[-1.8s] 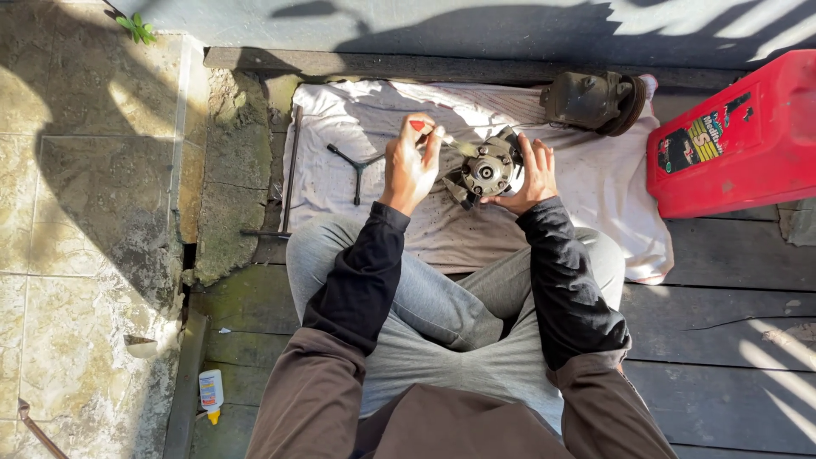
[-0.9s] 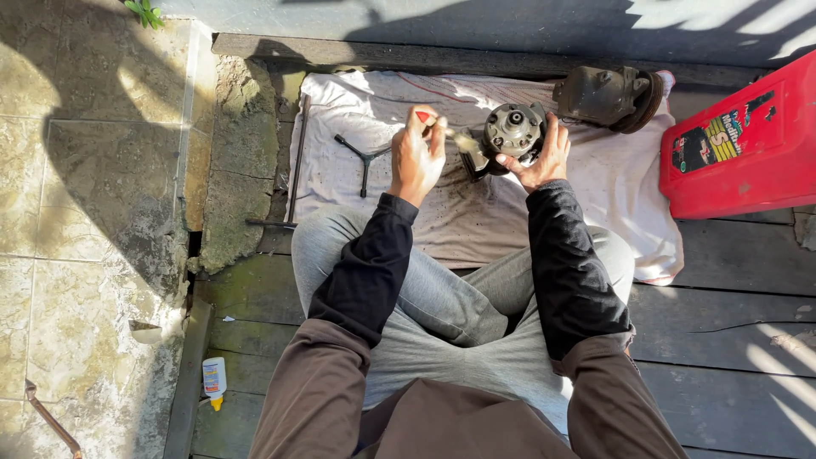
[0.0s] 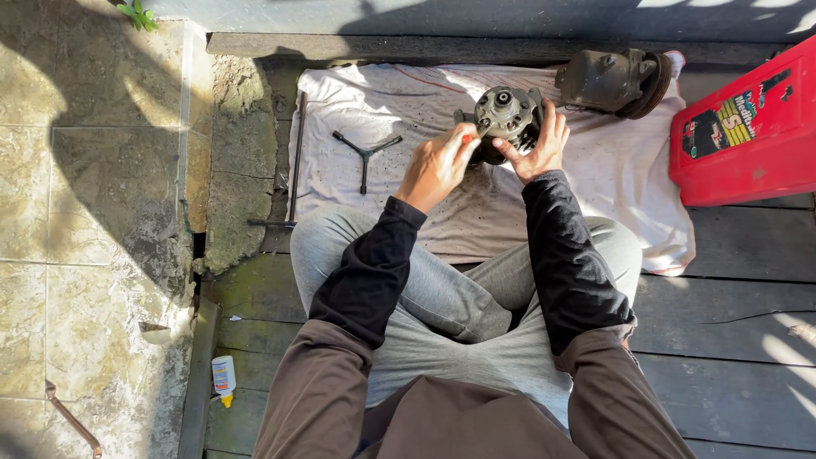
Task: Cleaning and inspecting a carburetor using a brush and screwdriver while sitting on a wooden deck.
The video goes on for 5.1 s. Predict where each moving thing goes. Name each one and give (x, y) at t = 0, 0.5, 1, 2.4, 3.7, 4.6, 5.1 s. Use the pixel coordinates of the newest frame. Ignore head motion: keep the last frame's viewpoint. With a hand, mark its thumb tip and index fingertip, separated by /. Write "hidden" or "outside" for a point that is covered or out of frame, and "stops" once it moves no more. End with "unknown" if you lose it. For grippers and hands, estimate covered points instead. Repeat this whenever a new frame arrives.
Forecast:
metal carburetor with round bolted face: (504, 120) (506, 119) (504, 118) (490, 135) (497, 143) stops
small brush with red-tipped handle: (469, 138) (462, 118) (465, 122) (467, 112) (483, 113) (484, 120) (461, 106)
left hand: (474, 141)/(475, 135) (456, 119)/(458, 115) (465, 121)/(463, 116) (471, 112)/(470, 109) (485, 115)/(481, 110) (484, 124)/(484, 118) (463, 110)/(460, 91)
right hand: (491, 144)/(543, 98) (493, 139)/(544, 97) (488, 141)/(543, 96) (468, 166)/(516, 111) (473, 176)/(528, 117) stops

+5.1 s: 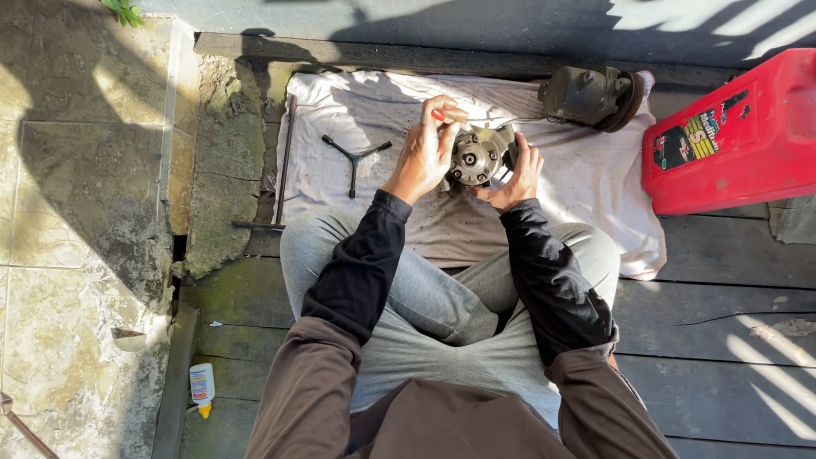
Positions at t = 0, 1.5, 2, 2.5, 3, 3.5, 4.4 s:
small brush with red-tipped handle: (454, 120) (447, 123) (433, 130) (451, 137) (433, 119) (440, 109) (447, 135)
left hand: (456, 124)/(453, 106) (437, 122)/(441, 107) (426, 128)/(431, 110) (445, 139)/(452, 127) (425, 120)/(425, 104) (433, 113)/(426, 92) (449, 132)/(444, 129)
right hand: (463, 185)/(517, 129) (474, 180)/(525, 125) stops

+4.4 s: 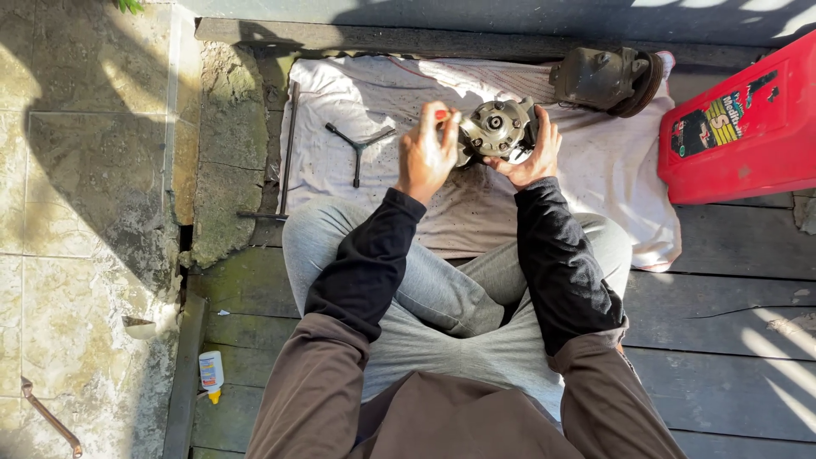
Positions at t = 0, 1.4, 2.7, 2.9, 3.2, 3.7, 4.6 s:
small brush with red-tipped handle: (450, 119) (450, 129) (461, 152) (465, 158) (465, 161) (465, 167) (441, 129)
left hand: (452, 116)/(447, 112) (436, 127)/(436, 117) (449, 149)/(461, 141) (456, 157)/(468, 150) (460, 169)/(472, 165) (458, 158)/(467, 155) (428, 124)/(432, 111)
right hand: (479, 160)/(536, 102) (477, 159)/(529, 101) (476, 160)/(529, 102) (476, 160)/(530, 102) (475, 161)/(529, 103) (475, 161)/(530, 102) (493, 178)/(526, 109)

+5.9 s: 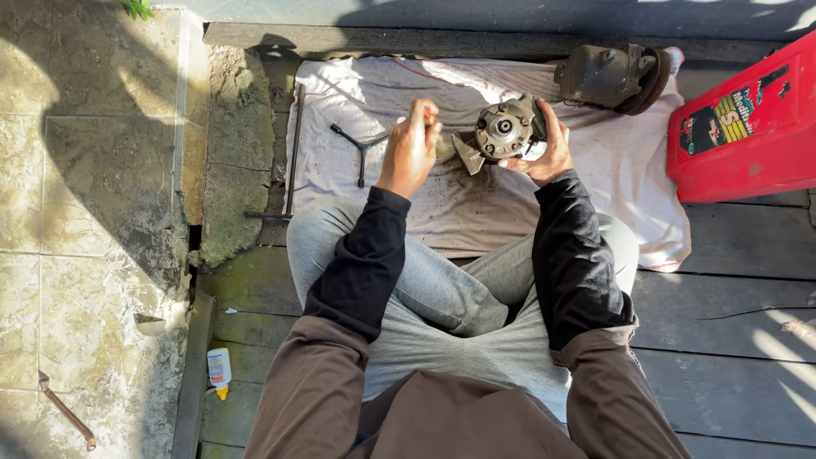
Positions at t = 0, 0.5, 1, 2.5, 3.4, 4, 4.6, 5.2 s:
small brush with red-tipped handle: (436, 135) (440, 112) (453, 117) (422, 112) (425, 118) (441, 124) (468, 132) (475, 146)
left hand: (431, 123)/(435, 110) (437, 102)/(424, 95) (451, 110)/(443, 104) (406, 92)/(390, 108) (403, 111)/(375, 111) (424, 113)/(397, 104) (468, 127)/(464, 128) (470, 146)/(470, 144)
right hand: (493, 160)/(540, 90) (495, 151)/(544, 90) (497, 142)/(547, 89) (497, 141)/(548, 89) (497, 156)/(544, 95) (499, 150)/(538, 95) (495, 153)/(543, 93) (504, 155)/(547, 95)

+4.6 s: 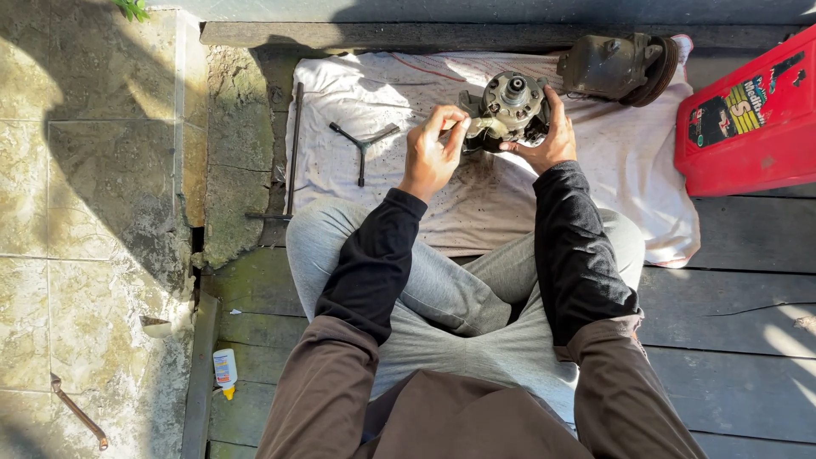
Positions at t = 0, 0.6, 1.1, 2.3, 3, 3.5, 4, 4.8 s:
small brush with red-tipped handle: (467, 125) (475, 139) (477, 133) (481, 125) (463, 119) (459, 117) (440, 110) (457, 118)
left hand: (467, 119)/(463, 121) (470, 139)/(469, 137) (471, 138)/(473, 130) (477, 129)/(481, 124) (453, 117)/(454, 107) (447, 114)/(449, 107) (428, 109)/(429, 99) (447, 116)/(441, 107)
right hand: (496, 146)/(545, 83) (506, 148)/(549, 85) (506, 147)/(548, 85) (504, 141)/(548, 82) (503, 140)/(546, 81) (500, 142)/(549, 89) (510, 142)/(543, 81) (527, 136)/(558, 77)

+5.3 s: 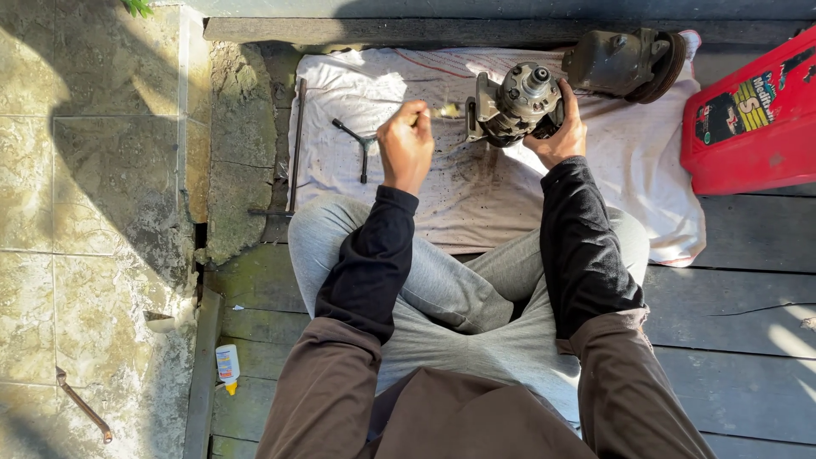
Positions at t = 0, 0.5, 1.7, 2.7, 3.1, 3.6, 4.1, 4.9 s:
metal carburetor with round bolted face: (522, 103) (522, 104) (503, 122) (480, 116) (479, 121) (473, 113) (471, 136) (483, 132)
small brush with red-tipped handle: (433, 112) (456, 117) (447, 111) (420, 103) (417, 108) (414, 93) (416, 102) (449, 94)
left hand: (425, 115)/(426, 109) (442, 115)/(428, 91) (434, 108)/(414, 77) (405, 100)/(386, 74) (405, 103)/(383, 81) (405, 93)/(386, 68) (405, 96)/(384, 72) (445, 88)/(428, 52)
right hand: (528, 134)/(563, 78) (526, 136)/(560, 78) (511, 144)/(537, 88) (485, 157)/(512, 94) (482, 153)/(510, 102) (486, 136)/(503, 99) (494, 160)/(488, 115) (483, 161)/(518, 96)

